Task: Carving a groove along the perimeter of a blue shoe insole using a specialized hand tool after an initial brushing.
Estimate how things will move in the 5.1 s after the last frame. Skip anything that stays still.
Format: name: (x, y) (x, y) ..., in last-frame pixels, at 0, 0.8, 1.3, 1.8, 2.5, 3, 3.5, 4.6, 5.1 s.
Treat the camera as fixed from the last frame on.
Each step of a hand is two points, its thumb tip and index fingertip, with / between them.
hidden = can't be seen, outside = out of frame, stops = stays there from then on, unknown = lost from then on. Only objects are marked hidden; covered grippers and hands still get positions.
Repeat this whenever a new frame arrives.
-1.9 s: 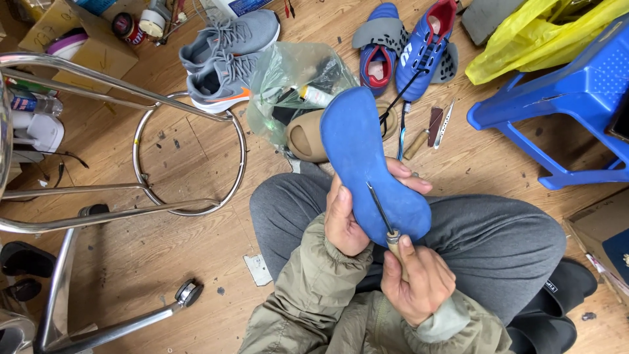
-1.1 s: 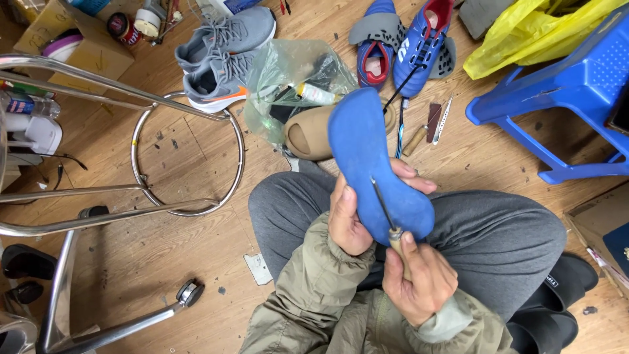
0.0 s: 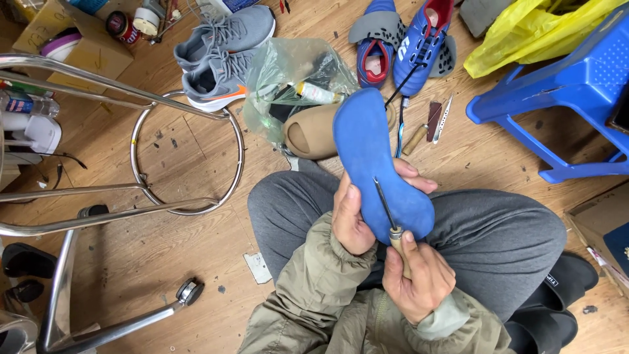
blue shoe insole: (372, 168) (389, 177) (379, 217) (375, 220) (377, 218) (379, 216) (377, 215) (378, 215) (382, 212)
wooden-handled grooving tool: (396, 233) (434, 220) (488, 179) (468, 192) (465, 195) (469, 186) (475, 180) (458, 188) (458, 193)
left hand: (354, 187)/(389, 154) (372, 192)/(406, 168) (353, 201)/(405, 202) (354, 204)/(405, 205) (358, 196)/(412, 184) (362, 197)/(413, 186) (361, 195)/(410, 180) (365, 195)/(414, 179) (367, 191)/(415, 176)
right hand: (395, 245)/(407, 233) (432, 237)/(459, 216) (500, 177)/(495, 164) (484, 186)/(473, 174) (488, 194)/(471, 184) (485, 173)/(484, 167) (513, 173)/(489, 163) (479, 183)/(473, 174) (487, 187)/(470, 178)

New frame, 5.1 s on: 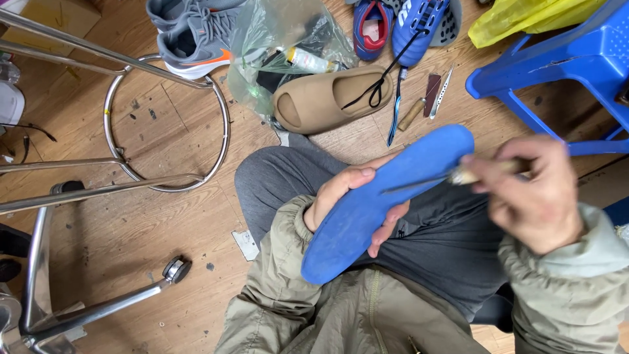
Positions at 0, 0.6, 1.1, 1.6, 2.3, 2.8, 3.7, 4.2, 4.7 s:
blue shoe insole: (383, 196) (390, 196) (400, 192) (396, 191) (395, 192) (395, 191) (340, 124) (314, 143) (313, 142)
wooden-handled grooving tool: (462, 175) (461, 175) (449, 182) (448, 176) (447, 170) (440, 178) (402, 227) (401, 222) (398, 219)
left hand: (369, 173)/(420, 157) (376, 170)/(422, 168) (381, 166)/(429, 168) (382, 166)/(426, 156) (390, 167)/(428, 156) (391, 165)/(430, 154) (308, 132)/(359, 109) (287, 167)/(346, 143) (289, 169)/(345, 149)
right hand: (492, 169)/(476, 160) (476, 168)/(471, 158) (488, 183)/(463, 171) (468, 169)/(457, 161) (461, 153)/(447, 153) (451, 161)/(440, 160) (398, 236)/(412, 214) (389, 221)/(380, 206) (383, 215)/(365, 197)

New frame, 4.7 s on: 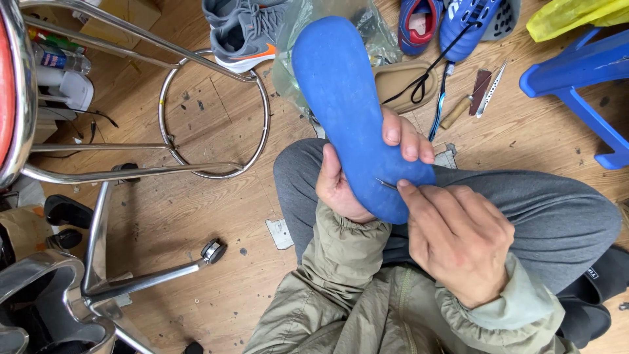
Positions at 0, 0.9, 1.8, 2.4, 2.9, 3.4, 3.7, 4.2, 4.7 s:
blue shoe insole: (353, 123) (370, 126) (374, 129) (375, 131) (382, 127) (390, 127) (393, 128) (404, 134) (411, 135)
wooden-handled grooving tool: (437, 206) (450, 214) (451, 217) (450, 218) (452, 209) (463, 213) (464, 216) (493, 188) (500, 185)
left hand: (328, 149)/(386, 130) (340, 137)/(394, 121) (347, 142)/(407, 142) (348, 146)/(409, 153) (356, 144)/(418, 154) (362, 144)/(427, 135) (364, 142)/(430, 142) (375, 137)/(439, 133) (382, 136)/(445, 126)
right hand: (422, 202)/(403, 182) (421, 210)/(404, 189) (423, 214)/(408, 194) (420, 218)/(404, 198) (425, 199)/(416, 190) (442, 198)/(428, 185) (434, 193)/(428, 190) (435, 190)/(420, 178) (436, 190)/(425, 184)

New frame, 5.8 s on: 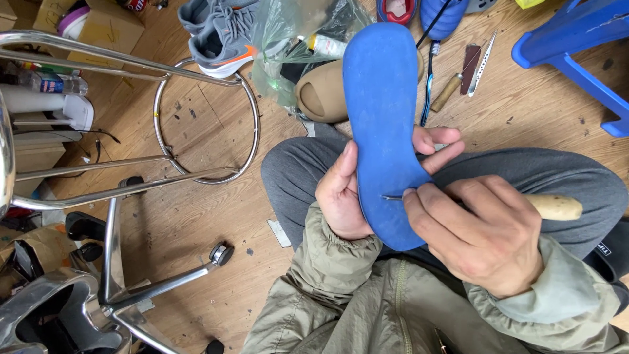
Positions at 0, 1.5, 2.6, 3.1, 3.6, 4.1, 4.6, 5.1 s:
blue shoe insole: (384, 139) (391, 140) (338, 147) (334, 148) (338, 149) (340, 150) (335, 149) (340, 148)
wooden-handled grooving tool: (476, 202) (479, 197) (440, 208) stops
left hand: (354, 146)/(418, 126) (362, 145)/(432, 140) (319, 162)/(377, 136) (312, 161)/(378, 143) (316, 163)/(381, 150) (317, 166)/(383, 150) (314, 168)/(380, 148) (323, 170)/(388, 153)
right hand: (420, 201)/(405, 195) (425, 199)/(410, 196) (405, 193)/(403, 194) (401, 204)/(391, 197) (404, 199)/(400, 198) (404, 204)/(391, 195) (399, 208)/(389, 198) (404, 204)/(392, 195)

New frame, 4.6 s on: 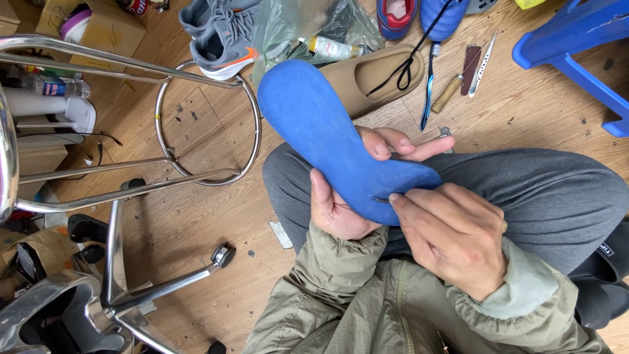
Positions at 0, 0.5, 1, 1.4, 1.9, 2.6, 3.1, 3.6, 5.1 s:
wooden-handled grooving tool: (439, 211) (443, 213) (439, 210) (445, 209) (440, 215) (442, 213) (445, 210) (453, 204) (453, 205)
right hand: (403, 211)/(393, 201) (408, 207)/(395, 198) (406, 209)/(393, 199) (409, 194)/(403, 200) (404, 212)/(392, 200) (403, 206)/(392, 197) (404, 201)/(396, 191) (411, 197)/(403, 187) (413, 198)/(400, 187)

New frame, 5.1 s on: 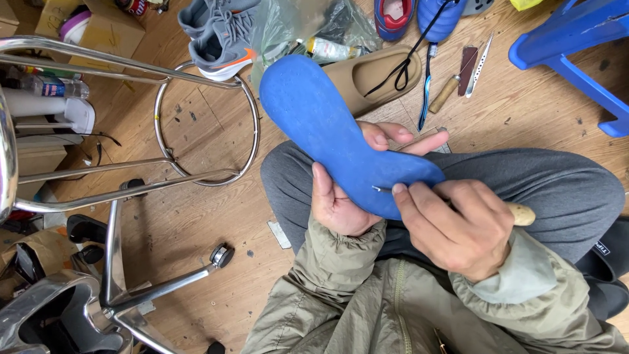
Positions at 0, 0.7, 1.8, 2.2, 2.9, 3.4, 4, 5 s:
blue shoe insole: (338, 145) (354, 137) (365, 135) (372, 138) stops
wooden-handled grooving tool: (450, 202) (468, 186) (466, 184) (471, 189) (468, 185) (474, 187) (472, 190) (468, 191)
left hand: (320, 164)/(382, 145) (329, 146)/(397, 136) (338, 144)/(403, 127) (344, 143)/(405, 127) (342, 141)/(403, 123) (347, 143)/(411, 131) (344, 144)/(412, 141) (346, 145)/(413, 138)
right hand: (410, 195)/(398, 184) (430, 198)/(403, 184) (425, 200)/(399, 189) (429, 208)/(403, 195) (426, 204)/(402, 186) (428, 200)/(409, 190) (425, 204)/(403, 194) (421, 204)/(398, 196)

